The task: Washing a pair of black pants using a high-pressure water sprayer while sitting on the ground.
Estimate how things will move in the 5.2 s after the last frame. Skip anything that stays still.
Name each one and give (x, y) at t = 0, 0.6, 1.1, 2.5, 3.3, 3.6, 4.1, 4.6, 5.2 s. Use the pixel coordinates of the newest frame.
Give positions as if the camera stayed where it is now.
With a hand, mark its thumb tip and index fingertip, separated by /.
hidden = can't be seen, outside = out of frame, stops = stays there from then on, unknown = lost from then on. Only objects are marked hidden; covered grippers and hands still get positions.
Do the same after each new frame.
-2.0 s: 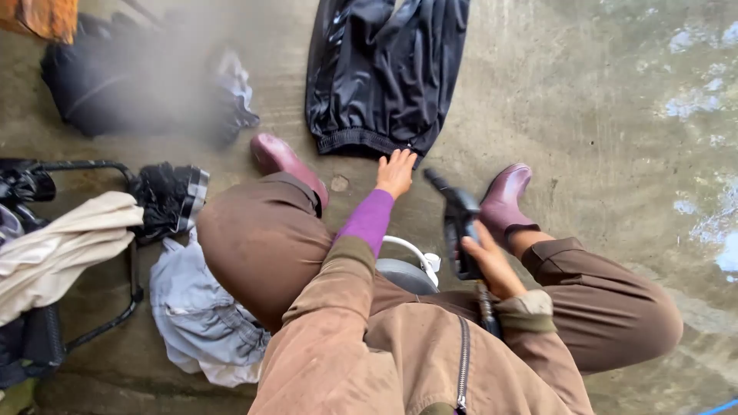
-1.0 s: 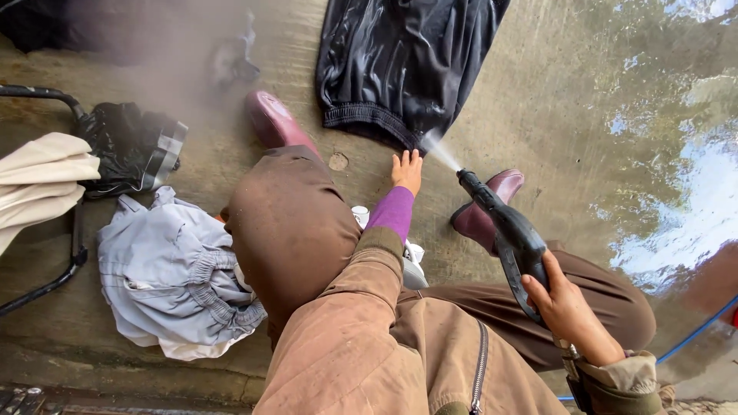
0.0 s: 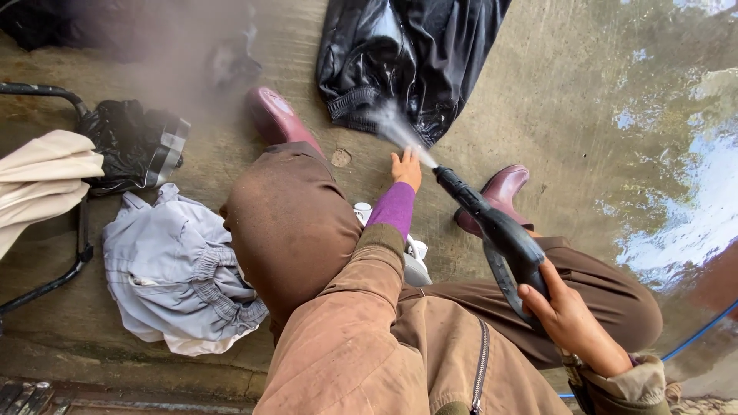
black pants: (406, 63) (407, 65) (407, 66) (404, 86) (402, 79) (408, 88) (411, 96) stops
black pressure washer spray gun: (505, 236) (515, 241) (519, 237) (547, 249) (524, 238) (493, 247) (486, 254) (475, 247) (512, 247)
left hand: (413, 169)/(418, 158) (412, 169)/(417, 159) (417, 161)/(420, 154) (416, 188)/(424, 166) (388, 153)/(388, 122) (399, 187)/(395, 155) (399, 194)/(404, 168) (405, 187)/(401, 172) (402, 181)/(406, 182)
right hand: (524, 289)/(526, 256) (528, 297)/(526, 282) (532, 294)/(533, 270) (551, 304)/(537, 287) (531, 293)/(518, 273) (505, 295)/(499, 281) (502, 300)/(496, 286) (492, 296)/(488, 278) (524, 306)/(515, 283)

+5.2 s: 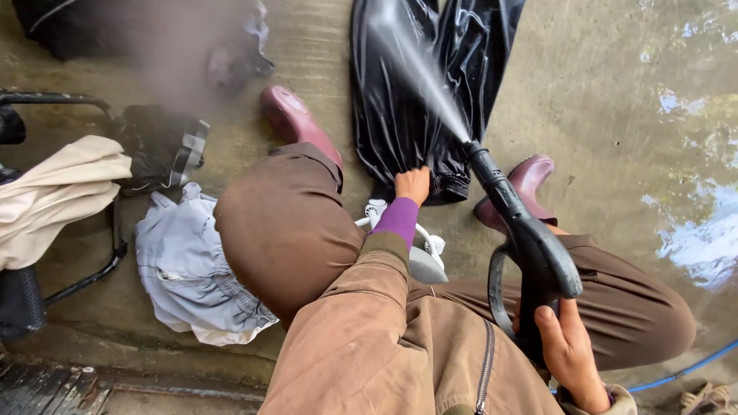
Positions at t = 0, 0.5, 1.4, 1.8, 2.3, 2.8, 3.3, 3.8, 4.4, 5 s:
black pants: (429, 86) (424, 93) (427, 99) (426, 101) (417, 107) stops
black pressure washer spray gun: (533, 244) (542, 242) (522, 253) (506, 260) (560, 262) (562, 270) (585, 269) (593, 256) (552, 252) (579, 251)
left hand: (420, 176)/(424, 177) (430, 206)/(428, 183) (430, 210)/(434, 181) (428, 210)/(427, 188) (422, 211)/(430, 191) (421, 208)/(432, 188) (431, 221)/(425, 209) (440, 226)/(444, 202) (426, 192)/(444, 170) (426, 168)/(427, 169)
right hand: (545, 307)/(536, 282) (549, 297)/(537, 281) (537, 313)/(543, 283) (529, 316)/(528, 285) (568, 318)/(554, 303) (569, 324)/(554, 317) (589, 326)/(573, 323) (595, 307)/(582, 291) (563, 300)/(555, 280) (584, 303)/(566, 291)

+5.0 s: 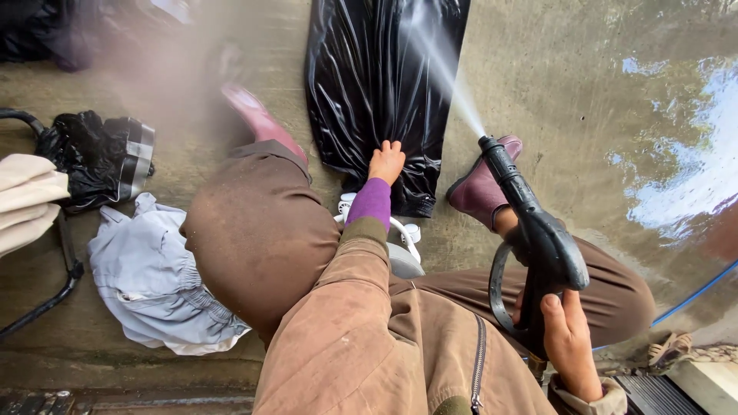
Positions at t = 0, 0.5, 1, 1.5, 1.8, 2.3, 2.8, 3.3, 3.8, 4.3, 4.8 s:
black pants: (385, 95) (391, 102) (390, 93) (393, 104) (393, 105) (389, 98) (386, 103) (392, 124) (390, 126) (389, 118) (386, 108)
black pressure washer spray gun: (544, 240) (558, 244) (518, 235) (503, 240) (469, 246) (487, 238) (505, 235) (522, 252) (535, 239) (529, 229) (520, 232)
left hand: (395, 156)/(396, 157) (418, 181)/(429, 175) (394, 181)/(410, 163) (383, 168)/(401, 160) (394, 161)/(397, 161) (410, 190)/(412, 190) (411, 180)/(409, 156) (400, 163)/(404, 161) (409, 179)/(414, 178) (419, 186)/(426, 152) (410, 188)/(415, 164)
right hand: (550, 293)/(534, 280) (561, 301)/(555, 283) (529, 295)/(511, 280) (519, 301)/(519, 272) (489, 295)/(487, 263) (507, 295)/(509, 266) (513, 284)/(504, 268) (536, 306)/(536, 284) (542, 288)/(527, 276) (540, 280)/(531, 260) (530, 281)/(517, 274)

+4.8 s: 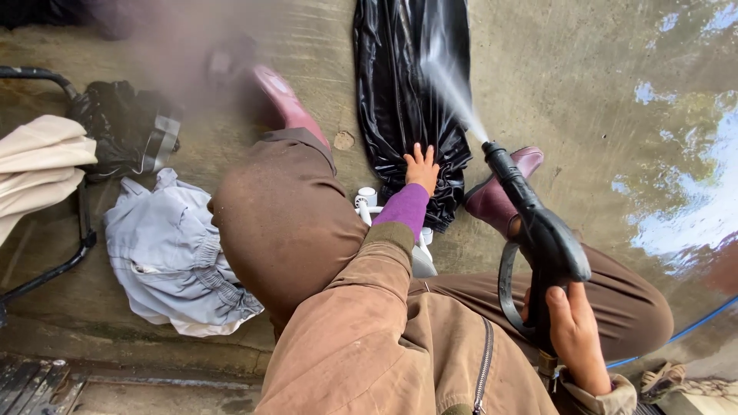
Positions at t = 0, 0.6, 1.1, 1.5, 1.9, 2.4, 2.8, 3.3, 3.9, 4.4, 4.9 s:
black pressure washer spray gun: (547, 236) (528, 245) (504, 237) (511, 237) (520, 226) (514, 222) (482, 217) (517, 213) (553, 223) (530, 220) (543, 211)
left hand: (428, 188)/(435, 165) (426, 191)/(436, 163) (432, 175)/(432, 166) (420, 157)/(423, 157) (441, 189)/(448, 185) (423, 171)/(421, 144) (428, 187)/(421, 162) (425, 188)/(423, 162) (422, 191)/(423, 162) (421, 190)/(424, 161) (424, 156)/(422, 148)
right hand: (555, 285)/(539, 278) (539, 304)/(513, 293) (519, 292)/(508, 271) (526, 295)/(526, 270) (528, 283)/(509, 278) (526, 279)/(507, 259) (497, 268)/(492, 267) (524, 269)/(502, 260) (555, 275)/(540, 265) (541, 271)/(524, 258) (549, 256)/(527, 243)

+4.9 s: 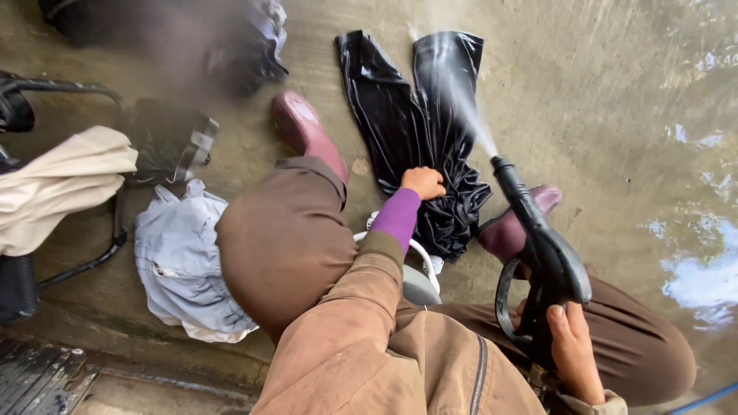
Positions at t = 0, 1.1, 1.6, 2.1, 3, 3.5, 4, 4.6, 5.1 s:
black pants: (422, 141) (450, 150) hidden hidden (423, 83) (427, 90) (426, 85) (421, 80) (423, 79)
black pressure washer spray gun: (551, 254) (562, 232) (582, 263) (600, 261) (554, 231) (551, 221) (544, 240) (534, 254) (528, 243)
left hand: (439, 185)/(438, 177) (452, 55)/(453, 40) unknown
right hand: (553, 302)/(534, 285) (552, 281)/(549, 260) (562, 304)/(577, 273) (573, 303)/(588, 272) (549, 272)/(540, 252) (542, 269)/(539, 248) (539, 286)/(544, 264) (530, 301)/(542, 279) (526, 293)/(530, 277)

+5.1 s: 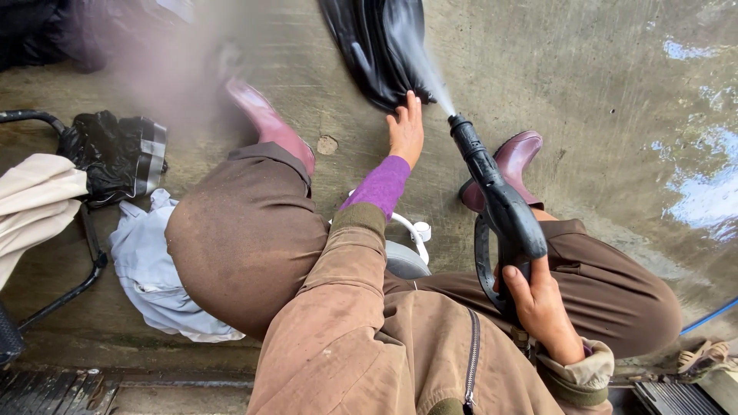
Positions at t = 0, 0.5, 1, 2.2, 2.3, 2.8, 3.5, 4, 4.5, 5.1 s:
black pants: (381, 48) (392, 48) (400, 44) (379, 34) (379, 36) (375, 37) (393, 55) (400, 72) stops
black pressure washer spray gun: (507, 214) (494, 210) (490, 209) (518, 233) (514, 234) (526, 234) (520, 230) (514, 238) (506, 235) (491, 233)
left hand: (410, 122)/(417, 97) (414, 121)/(417, 115) (414, 122)/(424, 97) (421, 69)/(419, 68) (420, 70)/(417, 72) (420, 78)/(416, 80) (417, 153)/(425, 152) (414, 177)/(424, 153) (412, 175)/(424, 153) (412, 168)/(424, 154)
right hand: (510, 268)/(514, 248) (502, 265)/(505, 247) (503, 266)/(508, 243) (525, 284)/(534, 256) (523, 285)/(531, 258) (532, 288)/(545, 260) (527, 285)/(539, 249) (521, 287)/(532, 255) (515, 286)/(524, 255) (504, 289)/(508, 256)

